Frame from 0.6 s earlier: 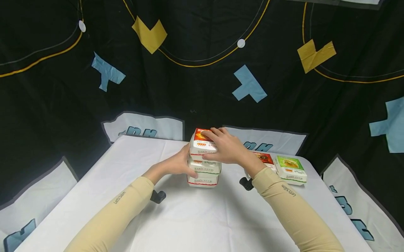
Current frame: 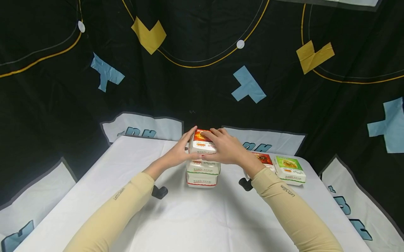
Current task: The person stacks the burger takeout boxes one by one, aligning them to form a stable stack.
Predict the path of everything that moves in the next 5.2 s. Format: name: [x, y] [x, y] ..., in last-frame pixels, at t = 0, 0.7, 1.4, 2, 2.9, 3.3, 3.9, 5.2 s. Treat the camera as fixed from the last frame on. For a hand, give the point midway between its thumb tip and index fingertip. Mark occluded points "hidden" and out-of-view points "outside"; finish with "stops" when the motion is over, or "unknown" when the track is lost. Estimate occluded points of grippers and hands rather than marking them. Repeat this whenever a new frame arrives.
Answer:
right hand: [197, 145] [198, 147] [215, 147] [233, 154] [251, 160] [252, 162] [249, 162] [248, 165]

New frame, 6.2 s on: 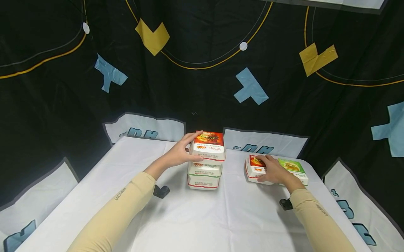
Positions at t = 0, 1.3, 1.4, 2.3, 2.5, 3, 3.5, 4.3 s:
red and white burger box: [260, 169] [259, 164] [259, 163] [256, 157] [255, 156] [251, 151] [249, 146] [241, 139]
right hand: [250, 167] [250, 162] [250, 161] [248, 156] [247, 155] [244, 151] [242, 147] [235, 141]

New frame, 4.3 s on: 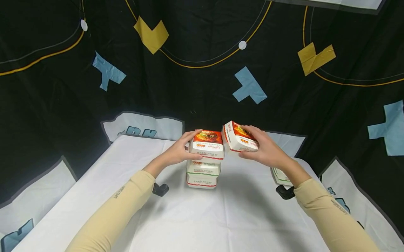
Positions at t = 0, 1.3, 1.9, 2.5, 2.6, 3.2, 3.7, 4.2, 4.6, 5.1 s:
red and white burger box: [240, 138] [228, 131] [223, 131] [218, 131] [216, 131] [210, 130] stops
left hand: [197, 142] [198, 142] [198, 141] [197, 141] [196, 140] [196, 140] [196, 140] [195, 132] [196, 128] [196, 128]
right hand: [234, 140] [223, 133] [218, 133] [215, 132] [214, 131] [207, 131] stops

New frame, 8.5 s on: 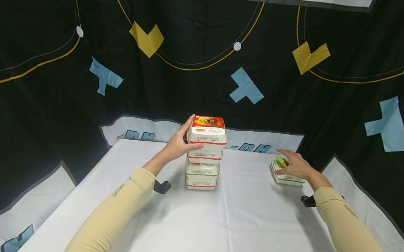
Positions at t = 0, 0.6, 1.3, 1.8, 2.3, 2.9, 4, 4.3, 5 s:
green and white burger box: [287, 172] [287, 171] [286, 171] [286, 173] [286, 174] [286, 174] [281, 166] [279, 164] [270, 156]
right hand: [269, 160] [272, 165] [275, 170] [276, 171] [275, 172] [275, 171] [271, 162] [269, 160] [261, 152]

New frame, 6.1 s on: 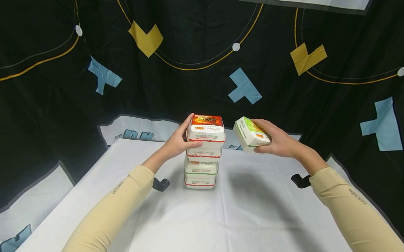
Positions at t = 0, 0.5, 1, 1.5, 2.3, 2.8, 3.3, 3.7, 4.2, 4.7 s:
green and white burger box: [252, 134] [245, 125] [239, 117] [230, 115] [220, 112] [214, 112] [211, 111] [212, 111] [214, 112] [215, 112]
right hand: [247, 135] [241, 126] [234, 119] [225, 115] [214, 112] [207, 111] stops

